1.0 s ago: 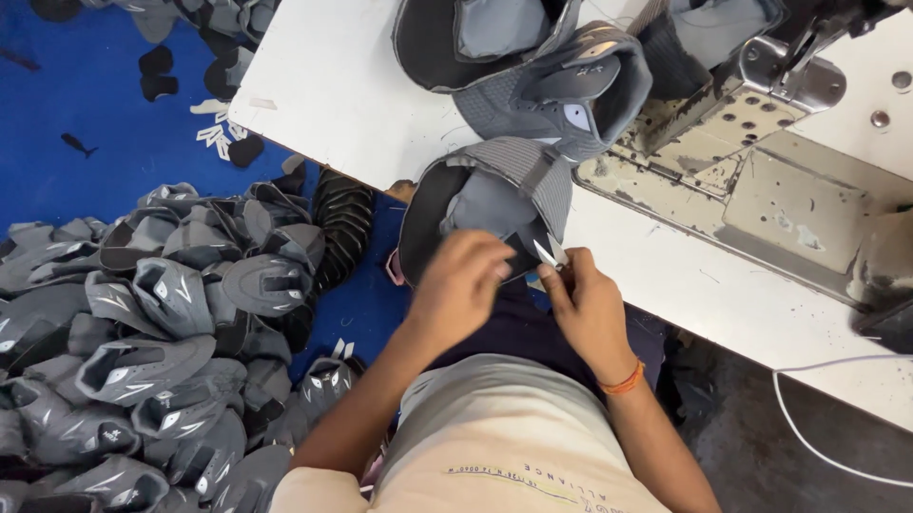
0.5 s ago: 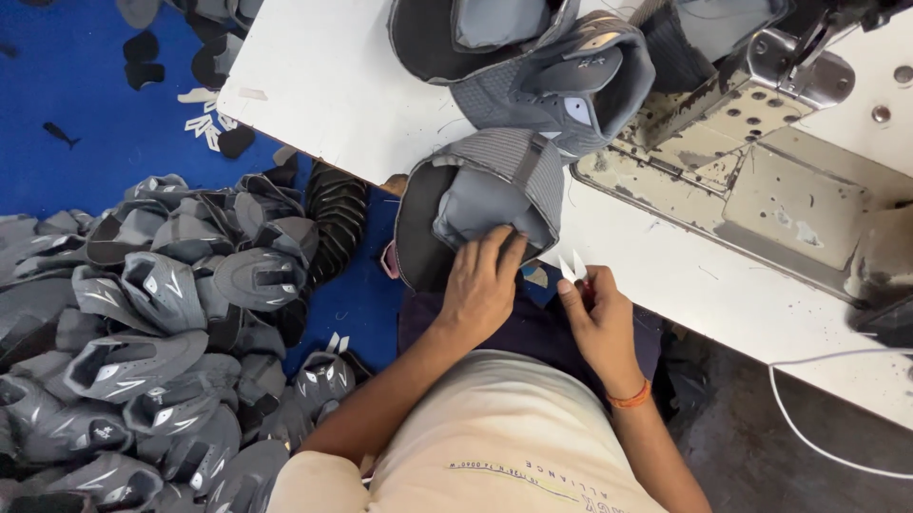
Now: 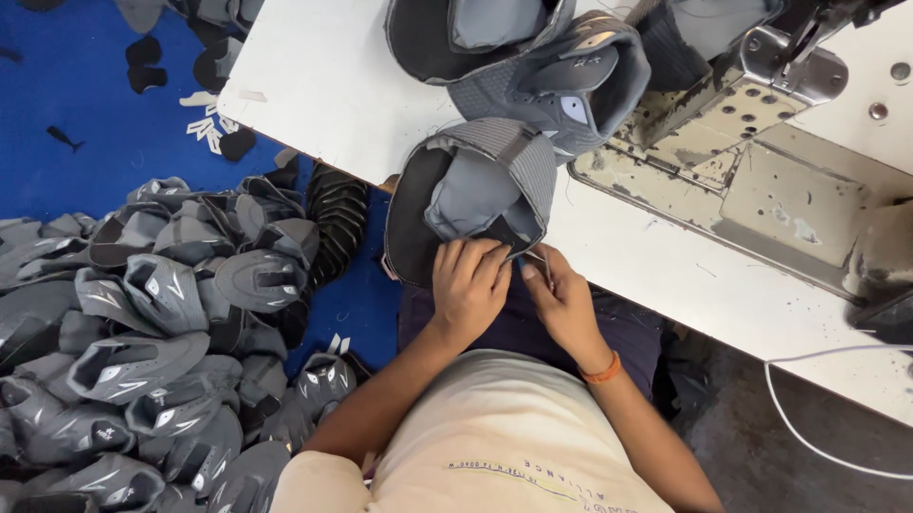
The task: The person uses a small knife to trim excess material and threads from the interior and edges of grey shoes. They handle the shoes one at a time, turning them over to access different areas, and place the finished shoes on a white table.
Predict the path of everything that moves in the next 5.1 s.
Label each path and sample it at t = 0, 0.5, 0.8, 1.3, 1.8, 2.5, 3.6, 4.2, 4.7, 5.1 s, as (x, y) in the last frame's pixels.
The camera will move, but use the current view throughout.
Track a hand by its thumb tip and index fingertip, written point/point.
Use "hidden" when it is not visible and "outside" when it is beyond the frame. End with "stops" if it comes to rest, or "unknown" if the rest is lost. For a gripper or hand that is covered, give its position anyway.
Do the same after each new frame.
grey knit shoe upper: (471, 202) (471, 207) (475, 206) (475, 205) (478, 207) (486, 208) (509, 214) (504, 218) (504, 231) (508, 224)
red-handled thread snips: (544, 266) (545, 271) (552, 270) (541, 282) (535, 270) (582, 242) (597, 214) (594, 219) (591, 220) (603, 222)
left hand: (507, 262)/(505, 247) (523, 268)/(519, 248) (521, 268)/(512, 241) (511, 263)/(518, 258) (504, 264)/(510, 261) (430, 227)/(434, 217) (436, 279)/(463, 269) (432, 203)/(428, 175) (432, 187)/(431, 194) (380, 176)/(381, 185)
right hand: (526, 270)/(526, 254) (538, 268)/(545, 265) (541, 263)/(549, 266) (523, 286)/(543, 277) (531, 283)/(548, 272) (548, 245)/(590, 224) (577, 210)/(593, 209) (573, 215)/(588, 214) (571, 217)/(584, 215) (582, 214)/(588, 214)

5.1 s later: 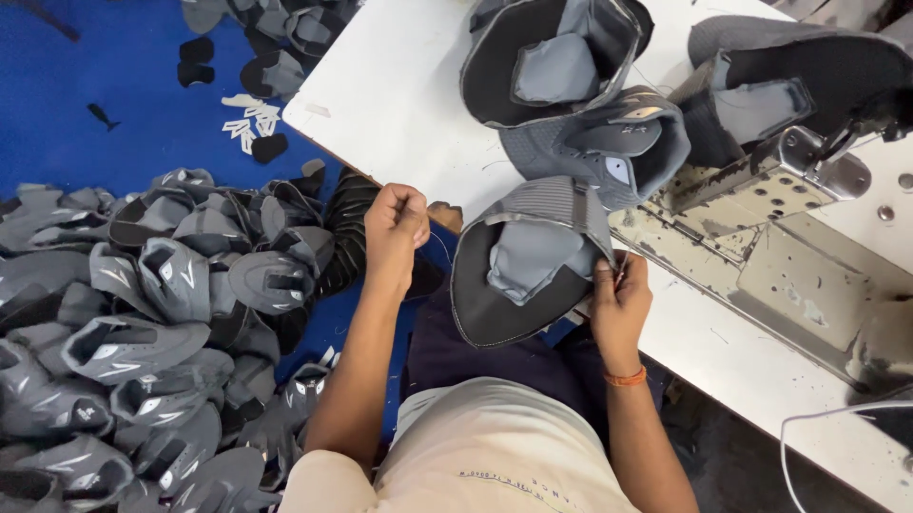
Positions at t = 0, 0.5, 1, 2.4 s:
grey knit shoe upper: (529, 259) (546, 253) (608, 280) (548, 279)
red-handled thread snips: (621, 271) (645, 261) (638, 279) (629, 301)
left hand: (420, 196)/(419, 205) (398, 214)/(398, 197) (578, 326)/(587, 261) (543, 273)/(535, 246)
right hand: (602, 260)/(607, 261) (619, 260)/(624, 255) (617, 262)/(613, 251) (598, 299)/(602, 297)

